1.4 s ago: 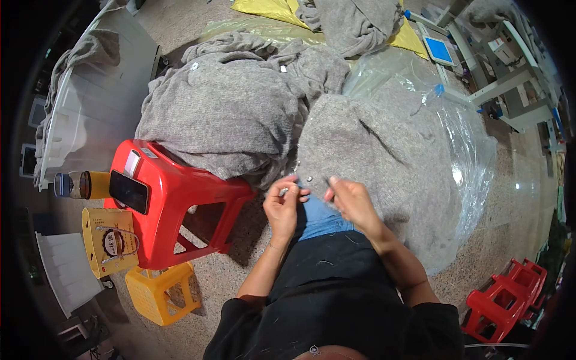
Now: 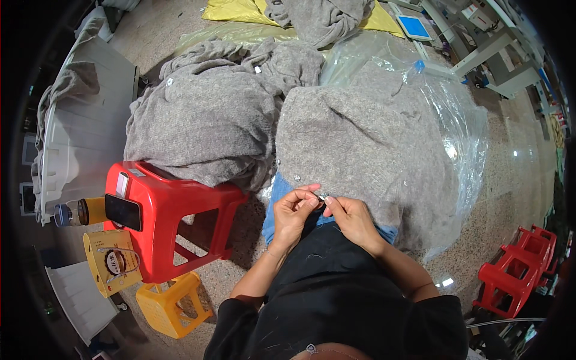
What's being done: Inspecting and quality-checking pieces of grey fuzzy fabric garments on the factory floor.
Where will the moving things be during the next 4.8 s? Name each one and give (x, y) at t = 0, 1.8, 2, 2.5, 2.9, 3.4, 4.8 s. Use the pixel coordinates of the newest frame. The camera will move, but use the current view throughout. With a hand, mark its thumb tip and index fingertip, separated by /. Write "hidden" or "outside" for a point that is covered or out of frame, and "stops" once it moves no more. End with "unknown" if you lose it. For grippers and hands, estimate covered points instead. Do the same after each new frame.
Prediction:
grey fuzzy buttoned cardigan: (356, 148) (435, 152) (462, 159) (504, 77) (422, 143) (407, 111) (407, 111)
grey fuzzy buttoned cardigan: (200, 128) (200, 128) (200, 128) (200, 128) (200, 128) (200, 128) (223, 20)
small metal thread snips: (324, 200) hidden hidden hidden hidden hidden (304, 98)
left hand: (316, 199)/(316, 198) (307, 106)/(319, 82) (311, 85)/(315, 76) outside (364, 105)/(362, 102) (186, 120)/(170, 128) outside
right hand: (328, 202)/(330, 216) (540, 220)/(537, 200) unknown

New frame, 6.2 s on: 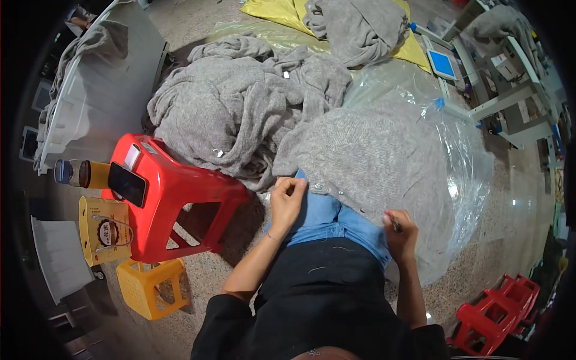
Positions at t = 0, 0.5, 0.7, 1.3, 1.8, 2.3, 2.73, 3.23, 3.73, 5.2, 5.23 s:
grey fuzzy buttoned cardigan: (373, 162) (356, 160) stops
small metal thread snips: (395, 224) (378, 200) (367, 202) (364, 205) (330, 202) (306, 197) (300, 208) (299, 206) (300, 204) (307, 204) (307, 204)
left hand: (303, 182)/(302, 184) (269, 178)/(270, 176) (275, 185)/(274, 177) (281, 189)/(276, 176) (283, 190)/(285, 187) (287, 200)/(287, 200) (290, 201)/(290, 200) (290, 200)/(290, 199) (295, 201)/(293, 198) (300, 199)/(297, 187) (301, 199)/(298, 187)
right hand: (387, 219)/(390, 213) (370, 197)/(373, 188) (361, 199)/(365, 190) (356, 202)/(360, 194) (325, 204)/(326, 194) (297, 198)/(298, 193) (304, 202)/(305, 222) (305, 200)/(302, 219) (307, 199)/(303, 217) (312, 200)/(310, 217) (313, 200)/(310, 218)

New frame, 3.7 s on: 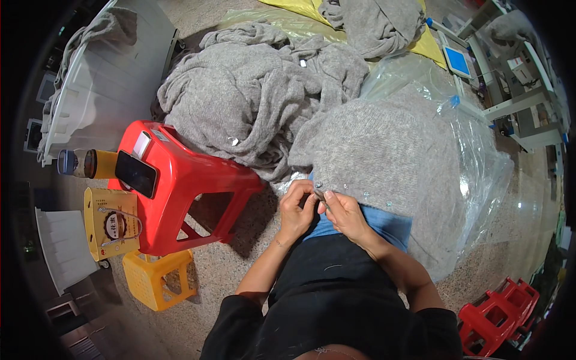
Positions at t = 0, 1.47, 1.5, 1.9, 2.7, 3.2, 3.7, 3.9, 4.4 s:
small metal thread snips: (321, 197) (328, 198) (328, 198) (326, 198) (325, 197) (334, 191) (334, 190) (336, 188) (327, 198)
left hand: (315, 194)/(313, 191) (321, 192)/(318, 179) (321, 192)/(318, 180) (324, 194)/(319, 183) (319, 186)/(321, 180) (318, 185)/(318, 176) (318, 184)/(317, 183) (315, 189)/(316, 189) (318, 191)/(318, 189)
right hand: (329, 193)/(323, 210) (334, 193)/(330, 211) (334, 193)/(330, 211) (332, 194)/(329, 214) (333, 194)/(326, 212) (341, 190)/(334, 205) (340, 189)/(333, 203) (345, 186)/(335, 202) (332, 191)/(326, 211)

